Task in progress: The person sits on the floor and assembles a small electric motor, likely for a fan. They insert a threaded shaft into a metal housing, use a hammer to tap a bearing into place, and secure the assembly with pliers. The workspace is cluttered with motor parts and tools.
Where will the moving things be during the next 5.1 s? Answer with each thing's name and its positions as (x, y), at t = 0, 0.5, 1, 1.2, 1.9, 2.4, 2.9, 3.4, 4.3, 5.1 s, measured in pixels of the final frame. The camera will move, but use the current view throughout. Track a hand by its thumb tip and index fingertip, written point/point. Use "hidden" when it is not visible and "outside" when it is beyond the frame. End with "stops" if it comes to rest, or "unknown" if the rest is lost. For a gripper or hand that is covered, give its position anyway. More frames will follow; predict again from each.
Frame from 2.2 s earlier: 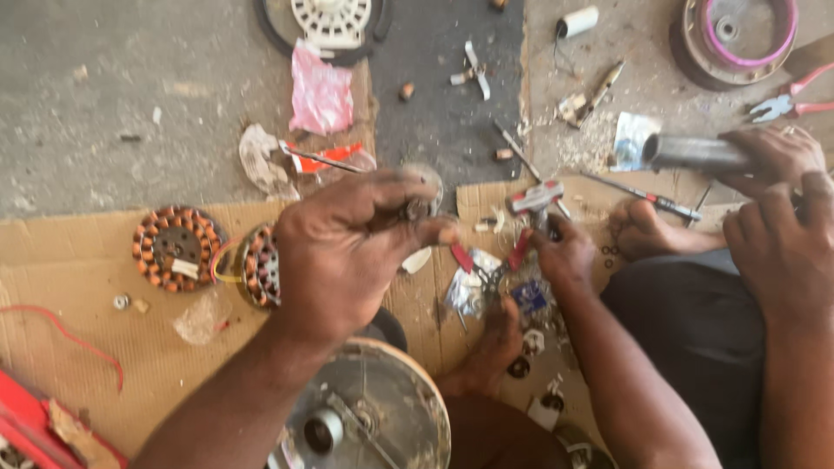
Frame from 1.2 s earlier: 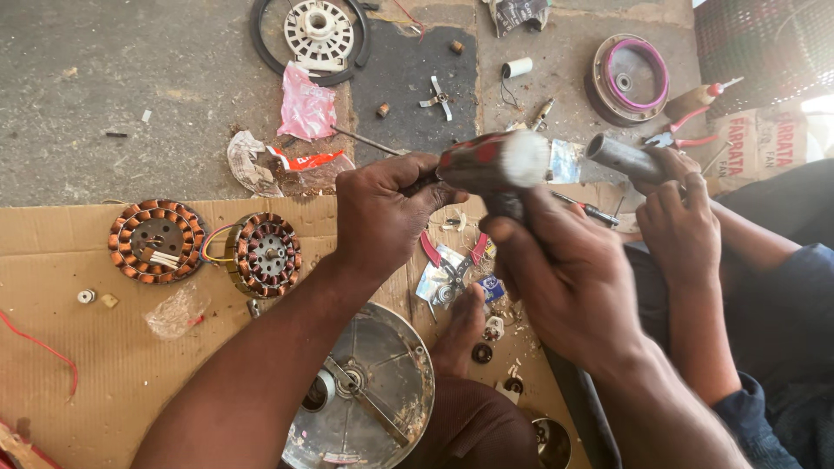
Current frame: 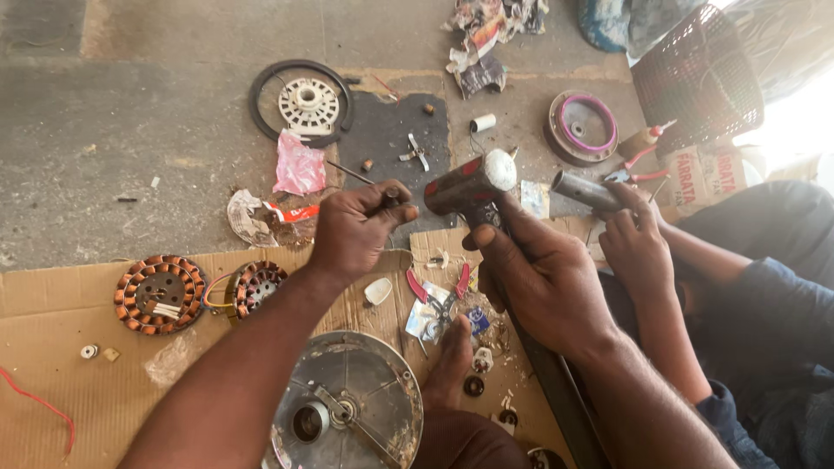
hammer with red-marked head: (498, 248) (485, 250) (485, 208) (541, 179) (483, 254) (479, 213) (502, 319) (478, 244) (502, 323) (483, 407)
threaded bolt with nut and side rod: (392, 197) (403, 201) (406, 203) (413, 203) (402, 200) (410, 204) (402, 200) (403, 211) (356, 248) (367, 215)
left hand: (413, 208)/(413, 198) (416, 212)/(420, 198) (424, 213)/(426, 203) (426, 221)/(426, 210) (419, 214)/(420, 196) (425, 218)/(422, 203) (421, 216)/(414, 196) (421, 226)/(419, 215) (386, 254)/(372, 239) (382, 229)/(385, 210)
right hand: (483, 237)/(470, 214) (466, 250)/(470, 194) (467, 215)/(466, 154) (469, 220)/(468, 174) (469, 261)/(467, 212) (451, 241)/(446, 215) (493, 315)/(490, 270) (468, 250)/(470, 188) (468, 213)/(467, 201) (500, 181)/(502, 187)

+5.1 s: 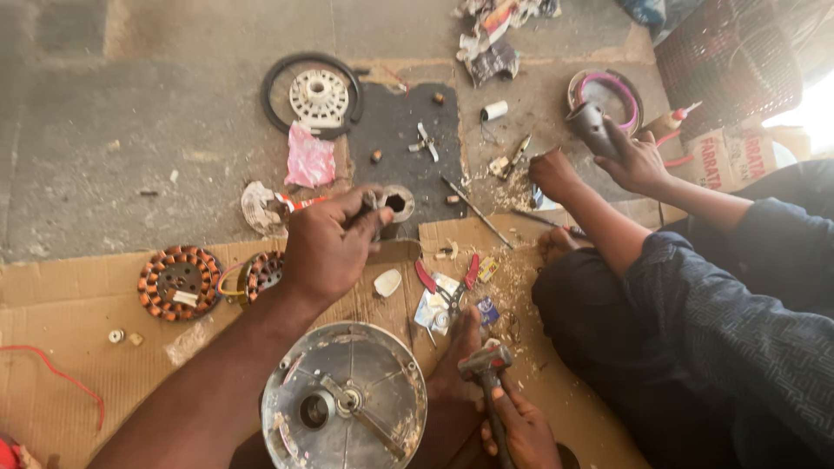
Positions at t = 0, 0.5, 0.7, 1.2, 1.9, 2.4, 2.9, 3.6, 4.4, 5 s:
hammer with red-marked head: (493, 395) (489, 397) (489, 394) (494, 393) (480, 395) (497, 365) (473, 238) (482, 276) (458, 233) (488, 291)
threaded bolt with nut and side rod: (373, 202) (361, 188) (374, 189) (377, 184) (376, 186) (387, 188) (403, 193) (411, 189) (408, 197) (376, 247)
left hand: (387, 216)/(391, 197) (385, 196)/(373, 190) (393, 192)/(385, 175) (396, 189)/(406, 176) (403, 190)/(393, 181) (406, 200)/(407, 195) (421, 209)/(424, 197) (427, 202)/(428, 190) (423, 205)/(433, 186) (402, 251)/(396, 234)
right hand: (510, 166)/(512, 172) (516, 168)/(518, 176) (518, 170)/(521, 177) (516, 167)/(524, 175) (485, 384)/(481, 360) (490, 367)/(491, 345) (461, 262)/(471, 192) (472, 288)/(470, 233) (452, 246)/(456, 188) (483, 309)/(476, 256)

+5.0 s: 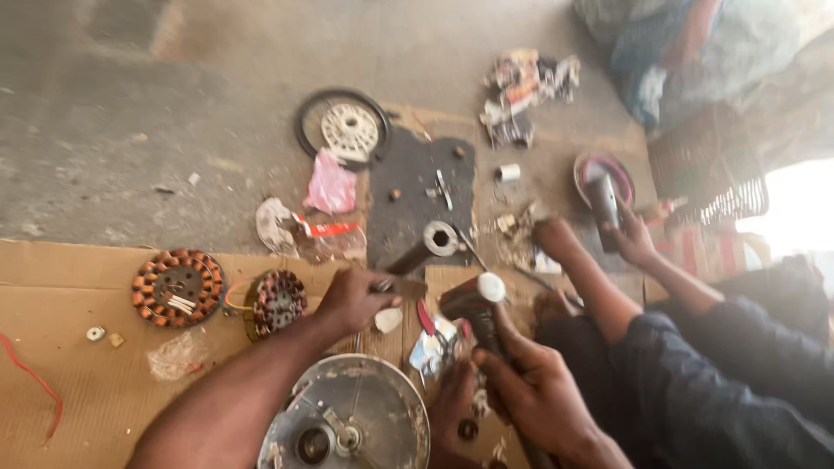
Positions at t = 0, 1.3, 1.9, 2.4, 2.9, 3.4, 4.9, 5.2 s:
hammer with red-marked head: (493, 345) (552, 351) (517, 294) (528, 331) (491, 383) (464, 391) stops
threaded bolt with nut and side rod: (384, 284) (448, 244) (446, 246) (429, 247) (347, 268) (416, 376) outside outside
left hand: (409, 292)/(405, 274) (465, 270)/(463, 252) (461, 266)/(470, 253) (453, 254)/(455, 243) (334, 234)/(344, 234) (414, 400)/(406, 339) outside outside
right hand: (487, 362)/(483, 309) (537, 365)/(551, 313) (494, 313)/(500, 257) (515, 341)/(506, 309) (475, 359)/(486, 324) (488, 378)/(484, 350) outside (383, 461)/(368, 443)

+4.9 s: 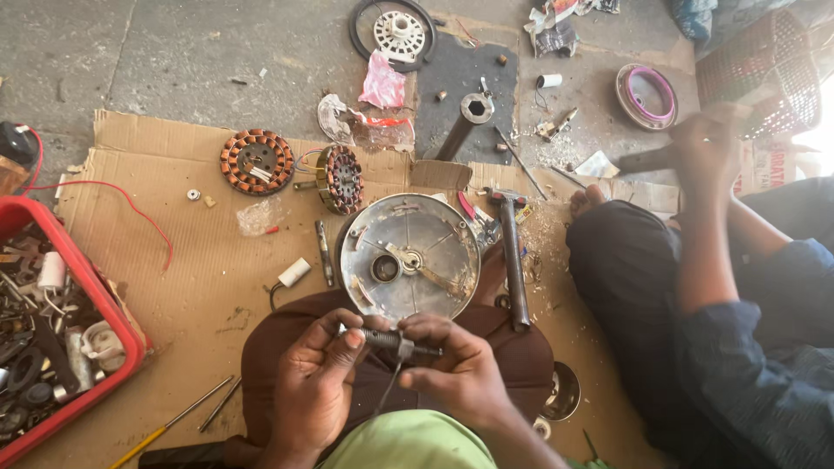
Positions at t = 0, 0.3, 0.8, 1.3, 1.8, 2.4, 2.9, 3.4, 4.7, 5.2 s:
threaded bolt with nut and side rod: (391, 343) (366, 346) (324, 342) (322, 342) (308, 340) (374, 280) (397, 270) (403, 269) (388, 296) (394, 299)
short metal sleeve: (384, 268) (384, 268) (384, 268) (385, 266) (456, 245) (435, 281) (439, 281) (434, 275) (429, 289) (436, 293)
flat metal wrench: (427, 271) (427, 271) (452, 244) (392, 259) (475, 232) (453, 269) (453, 272) (459, 264) (451, 261) (463, 275)
left hand: (354, 337)/(360, 325) (323, 344)/(328, 328) (276, 344)/(281, 329) (271, 339)/(278, 329) (255, 338)/(262, 328) (338, 278)/(340, 261) (376, 267)/(377, 249) (381, 260)/(382, 249) (417, 335)/(414, 258) (418, 322)/(418, 266)
right hand: (412, 373)/(412, 332) (437, 294)/(422, 287) (448, 251)/(443, 228) (389, 289)/(392, 244) (459, 268)/(474, 228) (437, 309)/(436, 266) (433, 310)/(431, 265) (427, 307)/(430, 262) (414, 308)/(405, 278) (416, 292)/(410, 289)

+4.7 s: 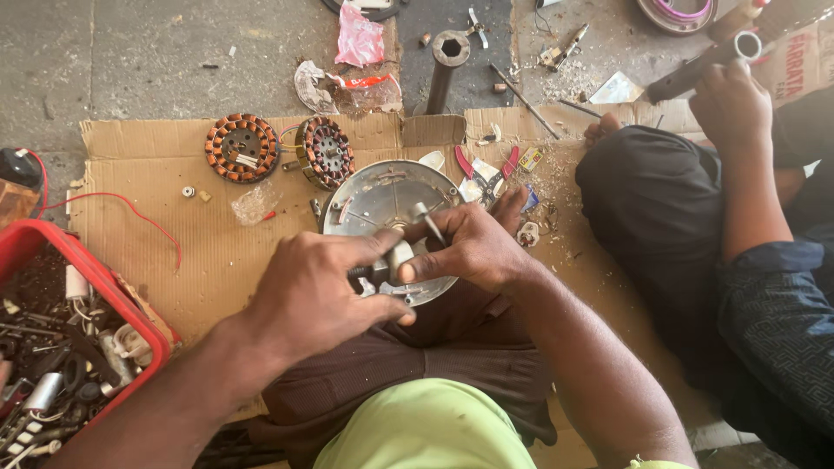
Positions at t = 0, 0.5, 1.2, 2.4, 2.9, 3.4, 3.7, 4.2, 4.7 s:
threaded bolt with nut and side rod: (371, 270) (384, 271) (360, 229) (376, 229) (363, 228) stops
round metal fan housing: (391, 221) (391, 221) (391, 221) (398, 234) (397, 234) (384, 241) (386, 235) (389, 234) (389, 243)
short metal sleeve: (399, 262) (408, 263) (376, 231) (382, 228) (370, 228) stops
flat metal wrench: (431, 225) (449, 237) (489, 276) (448, 257) (438, 256) (424, 262) (422, 262) (419, 261) (427, 266)
left hand: (407, 307)/(396, 226) (411, 292)/(406, 233) (376, 254)/(369, 215) (377, 234)/(350, 212) (371, 245)/(349, 223) (370, 229)/(351, 197) (362, 234)/(351, 226) (366, 223)/(358, 205) (371, 235)/(360, 217)
right hand: (405, 278)/(397, 247) (410, 260)/(409, 256) (461, 265)/(457, 272) (427, 270)/(433, 279) (421, 273)/(429, 282) (407, 279)/(414, 283) (403, 278)/(412, 285) (404, 278)/(412, 286) (410, 280)/(415, 281)

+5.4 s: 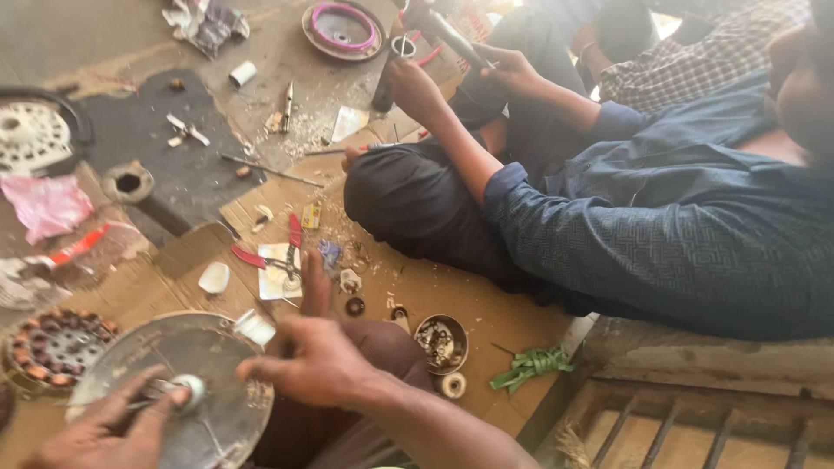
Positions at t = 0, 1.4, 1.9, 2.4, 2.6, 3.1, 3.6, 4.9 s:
flat metal wrench: (258, 331) (68, 300) (72, 368) (102, 379) (110, 385) hidden hidden hidden
left hand: (177, 386)/(159, 364) (181, 380)/(174, 366) (189, 384)/(182, 359) (185, 384)/(177, 357) (183, 383)/(174, 356) (180, 388)/(169, 359) (196, 391)/(184, 360) (160, 392)/(145, 367)
right hand: (246, 371)/(276, 349) (88, 321)/(82, 318) (39, 312)/(28, 378) (56, 347)/(63, 399) (65, 360)/(74, 402) (88, 411)/(100, 408) (174, 381)/(152, 376) (128, 425)/(121, 413)

